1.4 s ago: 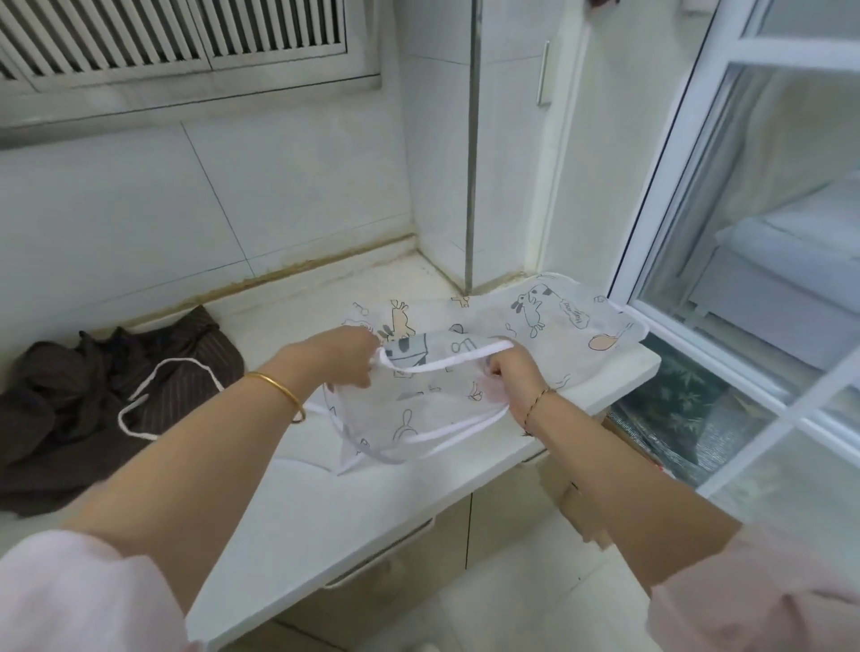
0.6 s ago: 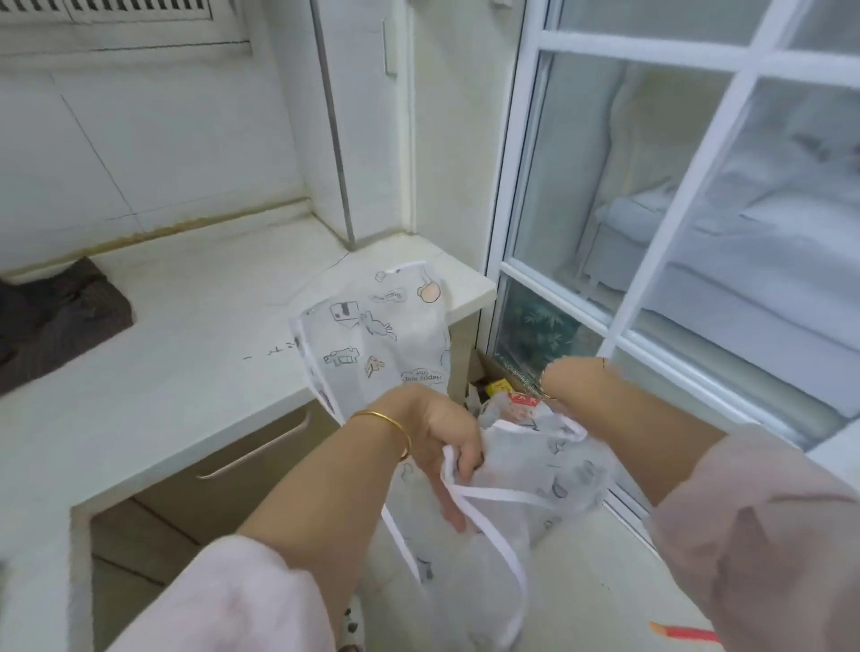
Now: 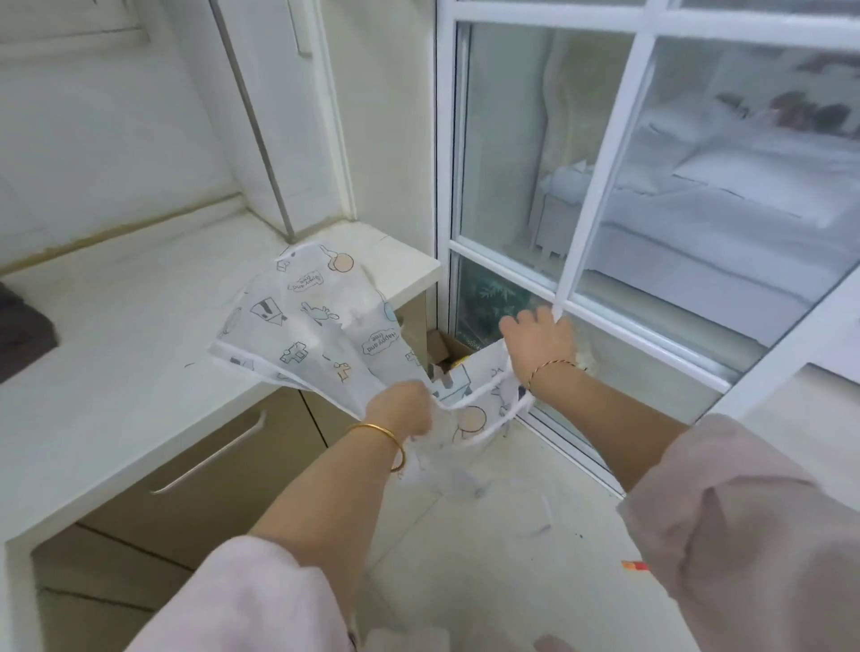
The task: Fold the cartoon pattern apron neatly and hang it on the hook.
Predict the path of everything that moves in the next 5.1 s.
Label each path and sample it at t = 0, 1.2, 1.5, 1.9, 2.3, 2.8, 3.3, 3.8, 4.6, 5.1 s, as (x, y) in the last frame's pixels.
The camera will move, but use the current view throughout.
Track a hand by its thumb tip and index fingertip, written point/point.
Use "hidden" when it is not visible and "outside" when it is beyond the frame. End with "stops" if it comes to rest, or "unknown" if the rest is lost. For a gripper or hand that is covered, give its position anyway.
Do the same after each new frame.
white cartoon pattern apron: (376, 356) (484, 511) (419, 454) (362, 453) (349, 442) (350, 445) (361, 442) (385, 411) (336, 378) (310, 458)
left hand: (418, 414)/(417, 403) (445, 526)/(432, 520) (354, 397)/(355, 381) (315, 379)/(303, 361) (302, 375)/(294, 345) (268, 384)/(279, 377) (252, 348)/(259, 354) (305, 417)/(295, 421) (222, 350)/(232, 344) (213, 421)/(209, 414)
right hand: (531, 351)/(512, 331) (542, 483)/(549, 485) (469, 397)/(480, 392) (453, 344)/(453, 337) (441, 339)/(414, 336) (385, 331)/(393, 340) (435, 366)/(429, 359) (416, 336)/(404, 346) (436, 287)/(441, 306) (433, 357)/(434, 363)

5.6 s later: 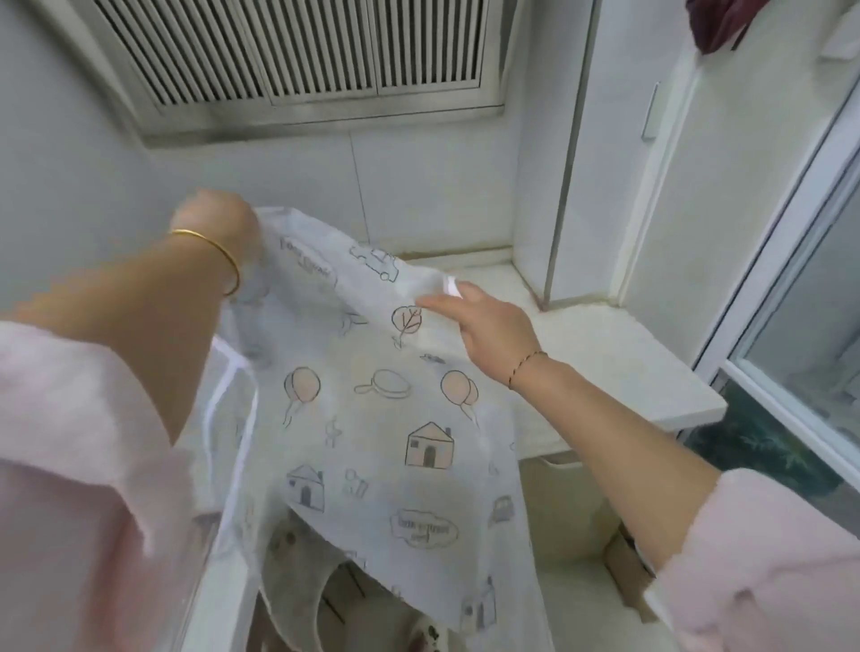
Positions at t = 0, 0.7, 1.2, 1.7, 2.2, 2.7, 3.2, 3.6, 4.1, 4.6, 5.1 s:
white cartoon pattern apron: (383, 417) (465, 349) (466, 363) (421, 330) (411, 345) (402, 353) (406, 351) (401, 347) (404, 357) (415, 314) (412, 310)
left hand: (248, 252)/(247, 220) (424, 330)/(421, 323) (394, 336)/(366, 354) (328, 228)/(338, 199) (348, 320)/(335, 318) (333, 362)/(327, 324) (392, 373)/(397, 345) (436, 391)/(433, 383) (406, 469)/(412, 431) (373, 338)/(387, 320) (382, 309)/(393, 283)
right hand: (472, 319)/(417, 289) (492, 284)/(499, 262) (437, 331)/(448, 312) (413, 326)/(420, 304) (450, 326)/(450, 320) (423, 335)/(430, 320) (434, 363)/(444, 341) (467, 383)/(459, 368) (501, 428)/(484, 416) (482, 390)/(469, 354) (471, 325)/(472, 283)

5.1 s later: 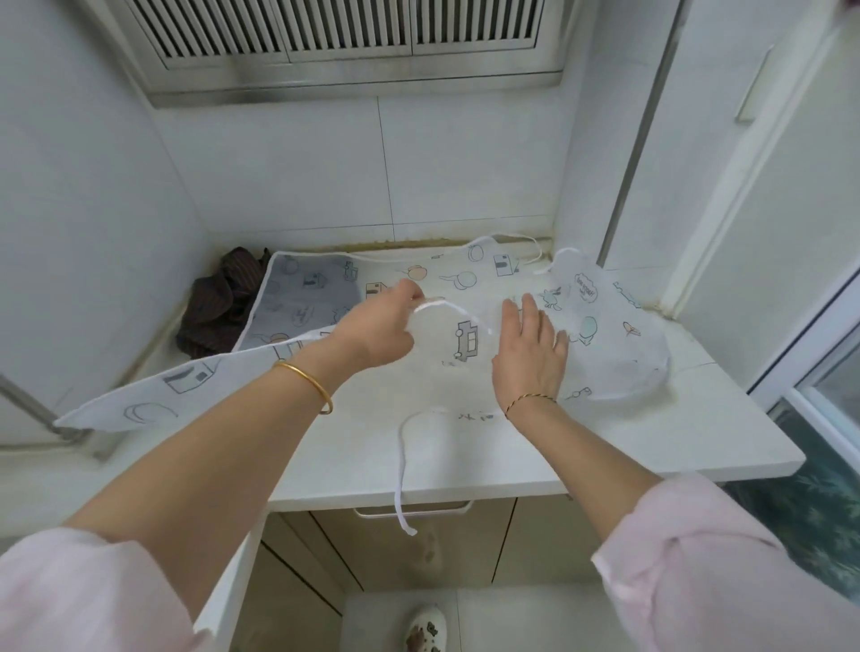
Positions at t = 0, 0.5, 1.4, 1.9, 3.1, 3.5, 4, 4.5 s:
white cartoon pattern apron: (437, 329) (436, 333) (414, 348) (410, 353) (440, 335) (439, 340) (427, 331) (499, 346)
left hand: (401, 329)/(417, 296) (352, 409)/(361, 390) (355, 298)/(364, 294) (357, 302)/(362, 298) (445, 291)/(439, 280) (499, 309)/(508, 292) (501, 365)/(510, 317) (524, 311)/(517, 319)
right hand: (507, 352)/(513, 300) (517, 356)/(495, 348) (463, 272)/(463, 254) (438, 305)/(440, 296) (590, 299)/(581, 299) (573, 332)/(570, 338) (618, 344)/(617, 346) (615, 310)/(625, 337)

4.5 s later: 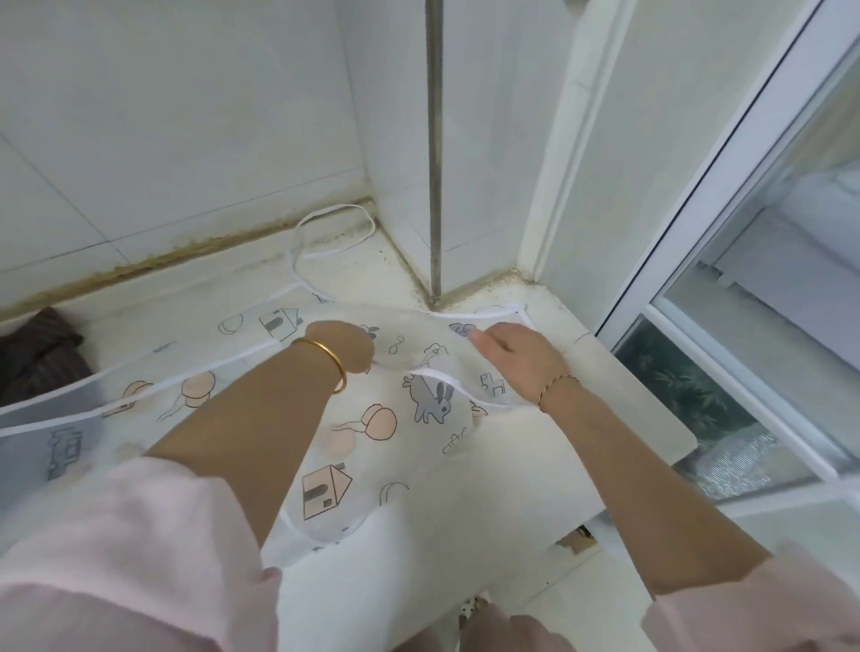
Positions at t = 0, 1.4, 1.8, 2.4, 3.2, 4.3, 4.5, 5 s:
white cartoon pattern apron: (329, 423) (243, 428) (264, 444) (285, 438) (272, 453) (261, 403) (291, 401) (313, 424)
left hand: (354, 347)/(351, 353) (346, 390)/(351, 342) (271, 421)/(274, 426) (270, 333)/(248, 308) (253, 344)/(242, 328) (482, 361)/(476, 346) (493, 359)/(483, 336) (549, 393)/(528, 359)
right hand: (469, 332)/(489, 357) (431, 336)/(410, 313) (368, 344)/(353, 319) (346, 340)/(355, 310) (327, 327)/(343, 306) (524, 362)/(521, 359) (568, 364)/(582, 360) (577, 323)/(571, 335)

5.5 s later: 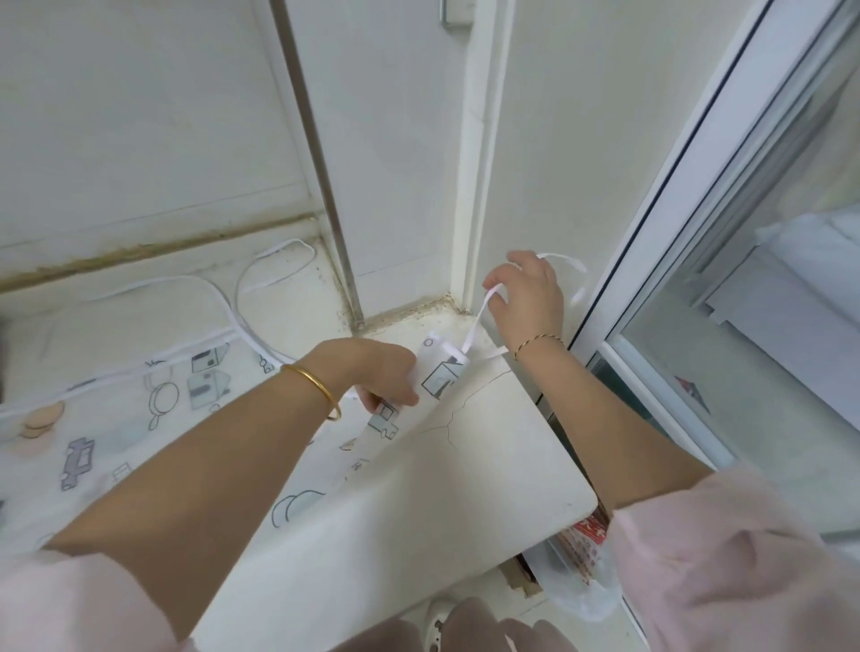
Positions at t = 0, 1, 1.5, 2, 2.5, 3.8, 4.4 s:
white cartoon pattern apron: (181, 423) (180, 430) (191, 444) (191, 467) (183, 473) (205, 440) (173, 460)
left hand: (413, 395)/(393, 393) (388, 378)/(388, 375) (364, 385)/(379, 367) (397, 419)/(381, 397) (388, 410)/(369, 381) (376, 360)/(392, 350) (366, 400)/(365, 392)
right hand: (504, 293)/(489, 284) (482, 388)/(492, 374) (484, 393)/(497, 384) (483, 406)/(473, 404) (426, 427)/(438, 408) (451, 409)/(428, 405) (458, 413)/(433, 395)

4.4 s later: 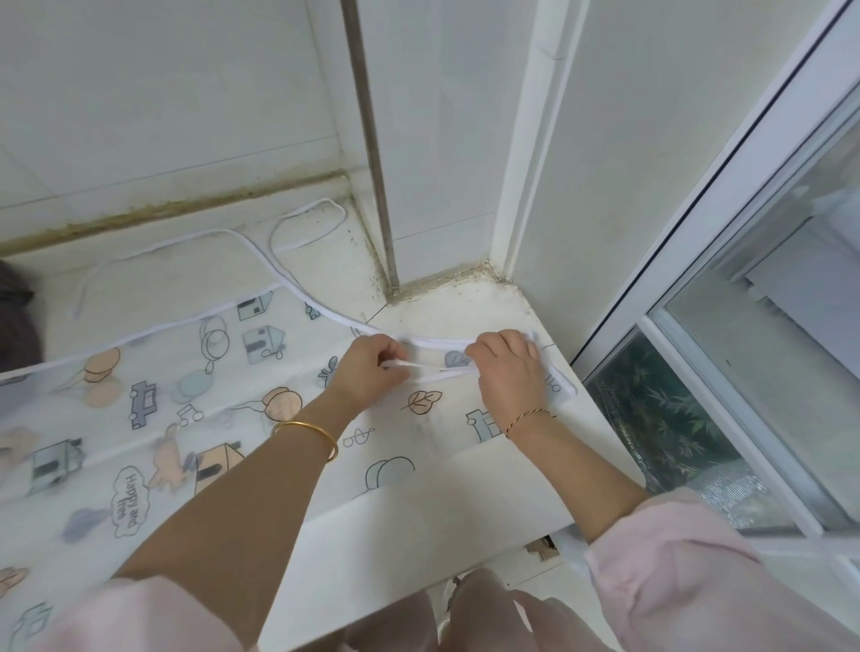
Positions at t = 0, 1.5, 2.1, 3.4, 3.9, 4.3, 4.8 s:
white cartoon pattern apron: (215, 423) (150, 468) (135, 477) (46, 476) (99, 483) (126, 476) (122, 474)
left hand: (404, 370)/(404, 363) (261, 396)/(253, 373) (50, 377)/(57, 348) outside outside outside outside
right hand: (498, 387)/(473, 368) (338, 382)/(334, 375) (167, 352)/(169, 330) (142, 456)/(131, 428) (171, 509)/(164, 470) (18, 547)/(39, 512) outside

